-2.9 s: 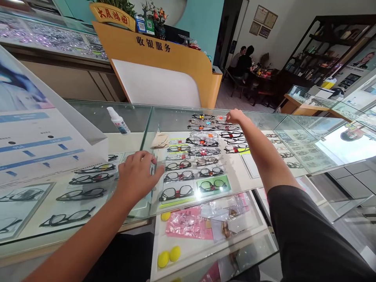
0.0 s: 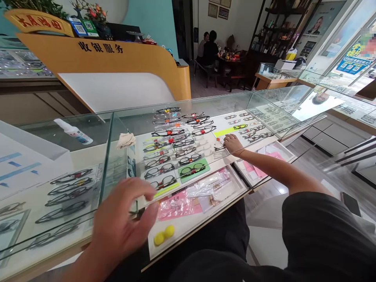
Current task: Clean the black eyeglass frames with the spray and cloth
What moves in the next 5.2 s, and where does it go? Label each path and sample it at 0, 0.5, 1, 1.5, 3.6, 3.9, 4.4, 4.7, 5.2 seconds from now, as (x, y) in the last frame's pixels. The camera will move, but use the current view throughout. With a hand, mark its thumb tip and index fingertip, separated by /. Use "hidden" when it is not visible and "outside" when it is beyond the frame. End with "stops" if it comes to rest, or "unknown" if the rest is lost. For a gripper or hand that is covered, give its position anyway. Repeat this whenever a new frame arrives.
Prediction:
clear eyeglasses with red tag: (220, 144) (221, 123) (219, 114) (218, 110) (223, 113) stops
left hand: (161, 191)/(162, 191) (188, 171)/(191, 159) (186, 169)/(191, 158) (187, 167)/(189, 158) (188, 170)/(191, 158) (191, 169)/(192, 158) stops
right hand: (225, 145)/(223, 145) (225, 134)/(222, 133) (222, 127)/(219, 127) (216, 126)/(216, 125) unknown

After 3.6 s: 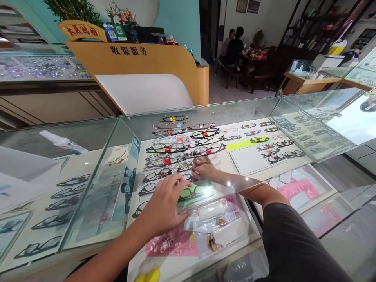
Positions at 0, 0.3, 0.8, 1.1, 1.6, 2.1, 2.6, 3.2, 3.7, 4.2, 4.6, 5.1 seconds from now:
thin dark-rimmed eyeglasses: (201, 127) (201, 127) (201, 127) (201, 127) (201, 124) (209, 121) (225, 145) (239, 208) (246, 161) (244, 152) stops
left hand: (183, 204)/(189, 188) (186, 204)/(191, 187) (188, 205)/(192, 188) (189, 206)/(192, 187) (187, 207)/(191, 190) (188, 207)/(192, 188) (190, 206)/(193, 185) (192, 203)/(194, 183) (191, 203)/(193, 184) stops

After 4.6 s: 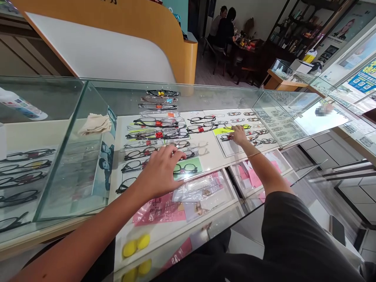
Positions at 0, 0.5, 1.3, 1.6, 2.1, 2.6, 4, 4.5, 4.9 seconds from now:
right hand: (231, 137)/(229, 137) (231, 134)/(229, 129) (227, 132)/(223, 130) (227, 131)/(224, 129) (234, 128)/(231, 130) (232, 133)/(230, 134) (225, 139)/(224, 137) (214, 190)/(217, 191) (203, 128)/(202, 127)

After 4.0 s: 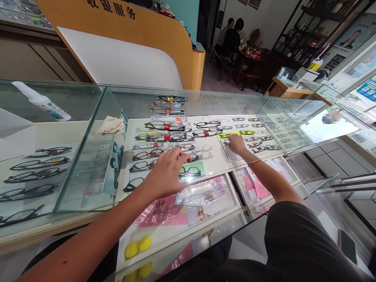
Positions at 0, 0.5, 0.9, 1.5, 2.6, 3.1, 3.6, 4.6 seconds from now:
bunch of black eyeglasses with red tag: (207, 128) (207, 128) (206, 130) (209, 130) (237, 188) (241, 154) stops
right hand: (230, 144)/(228, 142) (218, 193)/(220, 194) (209, 132)/(207, 131) (213, 132)/(211, 133) (245, 190)/(243, 192) (244, 155)/(242, 156) (243, 154)/(240, 154) (243, 153)/(241, 150)

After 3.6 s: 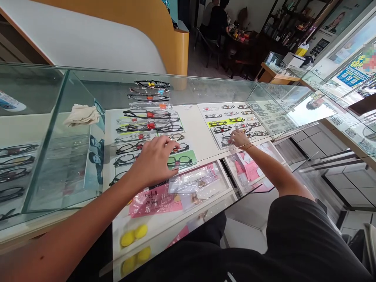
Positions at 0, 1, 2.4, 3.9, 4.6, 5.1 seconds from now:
bunch of brown eyeglasses with red tags: (150, 120) (150, 120) (150, 120) (179, 188) (210, 151) (207, 146)
left hand: (175, 166)/(177, 150) (175, 166)/(178, 150) (166, 167)/(167, 158) (46, 160)/(39, 153) (50, 160)/(37, 152) (49, 160)/(37, 152)
right hand: (232, 141)/(230, 142) (232, 140)/(231, 137) (214, 185)/(212, 183) (187, 185)/(190, 188) (215, 153)/(213, 152) (209, 147)/(209, 146)

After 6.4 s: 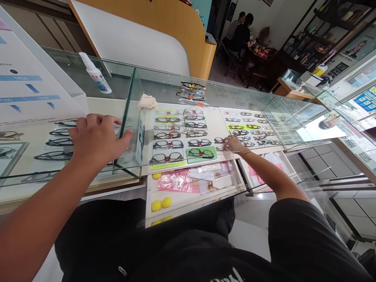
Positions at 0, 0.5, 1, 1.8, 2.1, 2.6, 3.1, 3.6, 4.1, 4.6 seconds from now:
bunch of dark and clear eyeglasses: (191, 97) (191, 97) (191, 97) (190, 98) (199, 109) (216, 174) (221, 136) (219, 125) stops
right hand: (226, 147)/(225, 147) (220, 158)/(219, 153) (201, 101)/(201, 102) (196, 106)/(197, 108) (209, 117)/(207, 119) (229, 178)/(227, 180) (225, 141)/(222, 141) (222, 132)/(219, 131) stops

